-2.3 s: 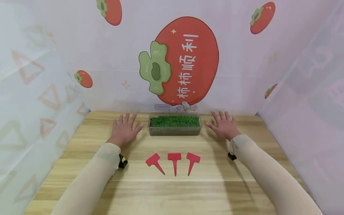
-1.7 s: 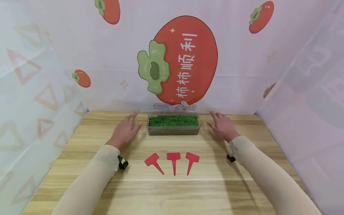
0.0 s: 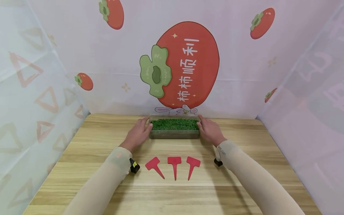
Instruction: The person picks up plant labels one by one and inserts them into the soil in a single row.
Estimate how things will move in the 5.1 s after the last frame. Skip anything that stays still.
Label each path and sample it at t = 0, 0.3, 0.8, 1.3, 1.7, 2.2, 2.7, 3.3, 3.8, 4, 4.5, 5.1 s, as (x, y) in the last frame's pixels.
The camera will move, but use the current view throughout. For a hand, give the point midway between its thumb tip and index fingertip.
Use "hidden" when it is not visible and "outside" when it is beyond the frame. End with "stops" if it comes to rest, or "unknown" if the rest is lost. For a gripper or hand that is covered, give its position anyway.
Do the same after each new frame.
clear rectangular planter with soil and grass: (175, 128) (175, 128) (174, 128) (174, 128) (174, 129) (174, 131) (174, 132) (174, 133) (174, 134) stops
left hand: (147, 121) (149, 121) (148, 120) (148, 119) (148, 120) (147, 122) (147, 124) (146, 125) (146, 126) stops
right hand: (195, 119) (196, 119) (197, 119) (197, 120) (197, 120) (197, 122) (197, 123) (197, 125) (198, 126) stops

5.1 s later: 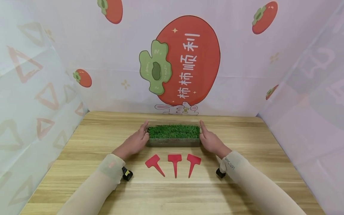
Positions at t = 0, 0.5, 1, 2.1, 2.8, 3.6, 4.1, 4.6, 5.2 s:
right hand: (199, 125) (198, 126) (198, 125) (193, 146) (187, 162) (187, 165) (187, 165) (186, 164) (185, 161)

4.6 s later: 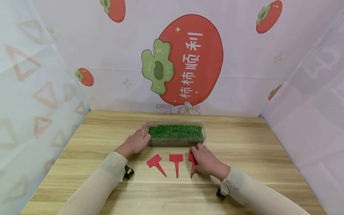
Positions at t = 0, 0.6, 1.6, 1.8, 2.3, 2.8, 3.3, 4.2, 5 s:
red T-shaped plant label: (193, 162) (193, 162) (192, 158) (193, 154) (192, 144) (194, 132) (194, 126) (194, 126) (192, 128)
right hand: (188, 164) (186, 162) (189, 154) (191, 151) (190, 143) (193, 130) (192, 123) (192, 124) (190, 126)

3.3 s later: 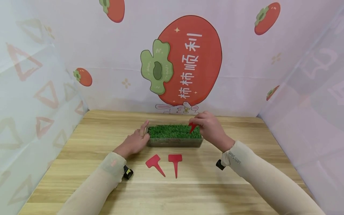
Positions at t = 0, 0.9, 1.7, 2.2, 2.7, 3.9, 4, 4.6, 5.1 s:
right hand: (191, 124) (191, 125) (189, 126) (188, 127) (187, 127) (186, 129) (185, 130) (177, 141) (171, 152)

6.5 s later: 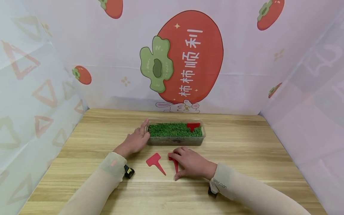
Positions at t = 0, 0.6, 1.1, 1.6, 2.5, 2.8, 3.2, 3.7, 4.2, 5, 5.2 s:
red T-shaped plant label: (175, 162) (175, 162) (175, 162) (174, 162) (175, 161) (176, 161) (176, 159) (176, 148) (177, 139) (179, 124) (179, 125)
right hand: (168, 168) (167, 166) (166, 167) (166, 167) (170, 158) (172, 158) (173, 156) (173, 147) (174, 137) (176, 122) (176, 122)

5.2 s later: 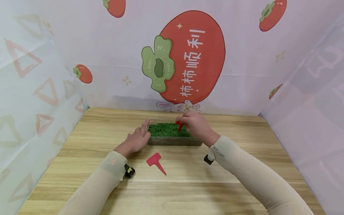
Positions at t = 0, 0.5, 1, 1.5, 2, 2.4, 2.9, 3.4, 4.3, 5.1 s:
right hand: (177, 123) (174, 123) (172, 124) (172, 124) (171, 126) (171, 126) (171, 125) (176, 122) (161, 146) (155, 169)

